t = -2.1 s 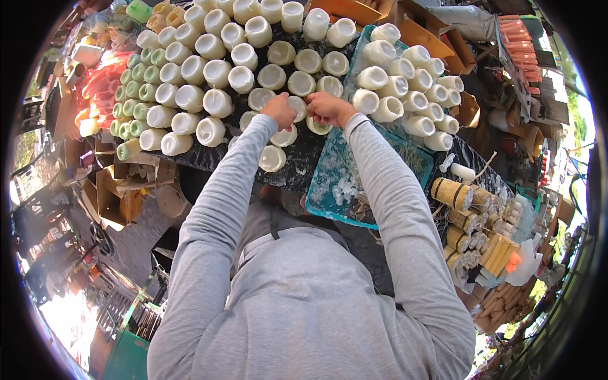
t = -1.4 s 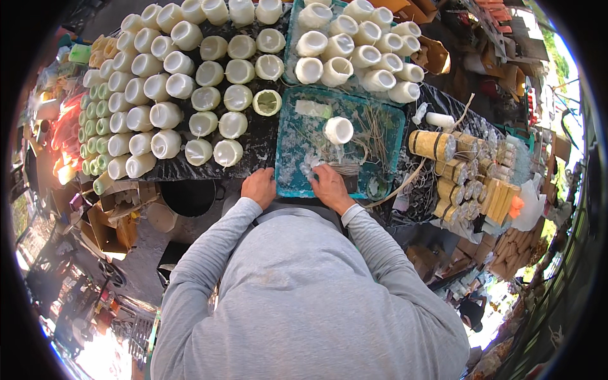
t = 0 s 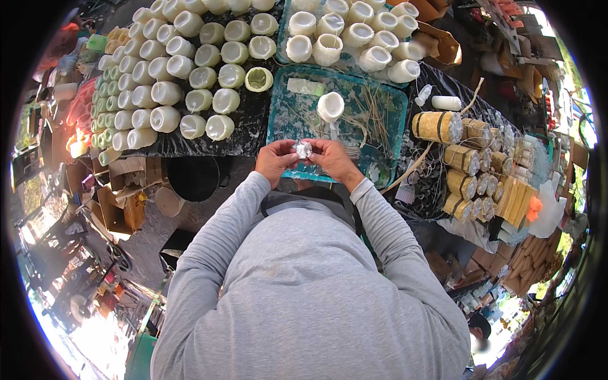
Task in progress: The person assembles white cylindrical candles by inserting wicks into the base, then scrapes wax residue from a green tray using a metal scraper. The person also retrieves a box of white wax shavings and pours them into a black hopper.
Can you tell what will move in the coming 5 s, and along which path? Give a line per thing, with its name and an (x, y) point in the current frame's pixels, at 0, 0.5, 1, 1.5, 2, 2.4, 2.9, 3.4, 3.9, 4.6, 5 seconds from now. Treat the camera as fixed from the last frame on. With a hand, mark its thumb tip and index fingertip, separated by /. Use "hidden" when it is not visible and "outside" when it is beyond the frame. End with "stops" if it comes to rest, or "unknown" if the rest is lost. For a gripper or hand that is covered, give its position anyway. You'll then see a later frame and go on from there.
small clump of white wax scraps: (303, 149) (300, 151) (296, 152) (295, 151) (292, 156) (304, 148) (289, 119) (273, 88) hidden hidden hidden
left hand: (296, 155)/(295, 143) (297, 161)/(299, 145) (293, 154)/(296, 144) (290, 147)/(292, 144) (288, 154)/(294, 149) (277, 142)/(276, 136) (268, 82)/(265, 78) (252, 78)/(258, 69) (251, 79)/(257, 69) (312, 164)/(317, 147) (319, 152)/(323, 145)
right hand: (305, 154)/(300, 144) (303, 155)/(300, 149) (301, 158)/(295, 145) (298, 156)/(294, 139) (300, 163)/(290, 149) (309, 140)/(303, 140) (304, 137)/(303, 136) (272, 88)/(276, 87) (322, 134)/(324, 128) (334, 145)/(339, 139) (331, 127)/(336, 124)

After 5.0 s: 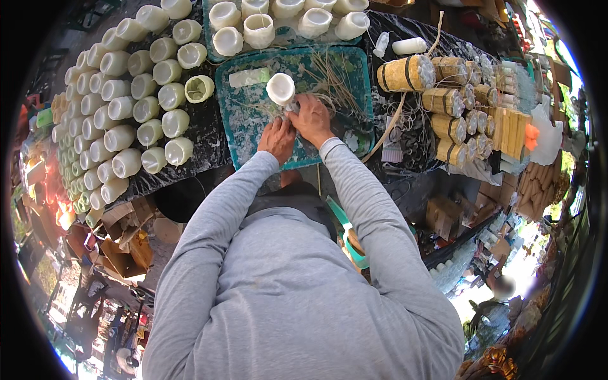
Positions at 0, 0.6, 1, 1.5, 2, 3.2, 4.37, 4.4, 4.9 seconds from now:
small white wax flakes: (291, 108) (294, 136) (261, 141) (206, 81) hidden hidden hidden hidden hidden
strip of white wax: hidden hidden hidden hidden hidden (312, 107) (233, 122) (234, 120) (226, 96)
left hand: (288, 137)/(290, 128) (268, 146)/(268, 147) (258, 154)/(257, 147) (195, 96)/(194, 94) (211, 109)/(208, 99) (277, 128)/(276, 124) (234, 130)/(238, 139) (234, 129)/(236, 136) (186, 95)/(187, 89)
right hand: (291, 108)/(296, 102) (303, 135)/(297, 131) (260, 141)/(257, 136) (210, 85)/(207, 76) (275, 128)/(273, 123) (315, 114)/(309, 108) (237, 127)/(234, 131) (235, 126)/(231, 130) (227, 100)/(225, 103)

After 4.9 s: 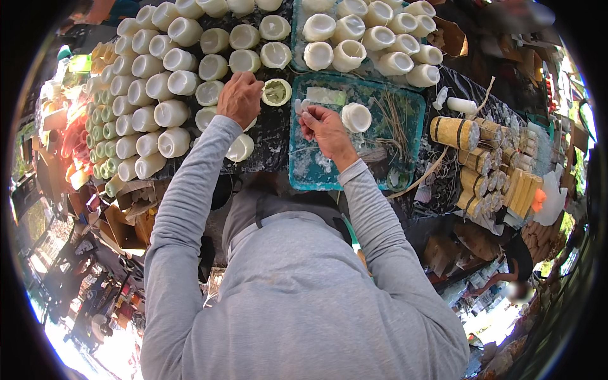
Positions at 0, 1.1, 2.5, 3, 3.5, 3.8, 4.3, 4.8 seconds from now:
metal scraper with wrapped handle: (374, 160) (374, 160) (374, 160) (374, 160) (374, 160) (375, 170) (387, 136) (396, 114)
strip of white wax: (301, 107) (283, 87) hidden hidden hidden hidden hidden hidden
bunch of loose wicks: (394, 123) (394, 123) (394, 123) (394, 123) (404, 113) (401, 114) (409, 140) (409, 140)
left hand: (259, 93)/(261, 87) (268, 97)/(268, 94) (360, 165)/(362, 152) (347, 164)/(350, 152) (345, 162)/(351, 148) (356, 167)/(363, 155) (378, 139)/(376, 119) (321, 162)/(324, 153)
right hand: (302, 112)/(297, 113) (289, 93)/(287, 80) (395, 164)/(396, 166) (386, 143)/(394, 138) (397, 130)/(402, 125) (395, 138)/(397, 135) (369, 145)/(371, 143) (388, 157)/(389, 151)

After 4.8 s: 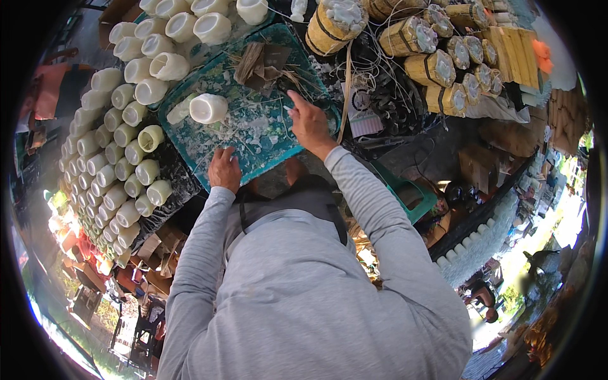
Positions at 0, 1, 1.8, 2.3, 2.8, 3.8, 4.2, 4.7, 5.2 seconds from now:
left hand: (235, 158)/(232, 149) (255, 128)/(253, 121) (160, 154)/(157, 150) (143, 150)/(140, 143) (140, 145)/(138, 138) (162, 154)/(146, 148) (223, 169)/(221, 152) (228, 164)/(228, 155) (243, 165)/(242, 153)
right hand: (293, 110)/(291, 103) (280, 132)/(277, 131) (255, 156)/(255, 152) (260, 164)/(261, 159) (307, 141)/(317, 130) (307, 137)/(319, 126) (312, 126)/(319, 123) (314, 126)/(319, 123) (241, 169)/(238, 161)

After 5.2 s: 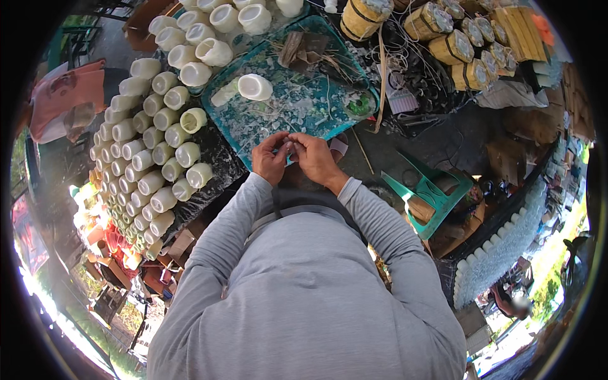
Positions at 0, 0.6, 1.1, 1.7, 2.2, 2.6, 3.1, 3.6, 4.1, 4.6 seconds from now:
left hand: (289, 144)/(286, 134) (165, 123)/(170, 112) (262, 132)/(260, 129) (288, 137)/(282, 125) (323, 64)/(301, 23) (381, 110)/(380, 96) (279, 258)/(279, 260) (315, 252)/(317, 256) (315, 268)/(319, 268) (315, 283)/(319, 280)
right hand: (288, 146)/(284, 139) (300, 163)/(302, 154) (314, 131)/(311, 121) (338, 129)/(327, 111) (366, 153)/(365, 141) (368, 157)/(372, 153) (349, 134)/(351, 123) (314, 147)/(317, 142) (239, 224)/(243, 219) (248, 275)/(248, 273)

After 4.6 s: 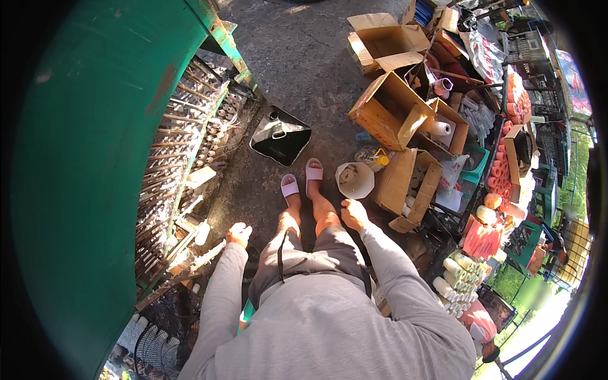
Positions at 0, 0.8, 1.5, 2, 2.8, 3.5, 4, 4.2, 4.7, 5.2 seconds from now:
black metal pouring can with spout: (280, 137) (280, 139) (318, 61) outside outside (112, 16) (74, 59) (79, 67) (98, 70) (101, 63)
left hand: (249, 228)/(244, 224) (276, 304)/(274, 303) (247, 228)/(242, 228) (262, 142)/(263, 141) (294, 40)/(299, 44) outside (172, 33)/(173, 34) (148, 55)/(149, 56) (116, 72)/(117, 74) (84, 129)/(85, 130)
right hand: (343, 209)/(343, 206) (272, 142)/(274, 142) (307, 49)/(312, 53) outside outside (104, 20)/(108, 18) (67, 64)/(69, 61) (77, 65)/(79, 63) (99, 76)/(102, 74) (101, 67)/(102, 67)

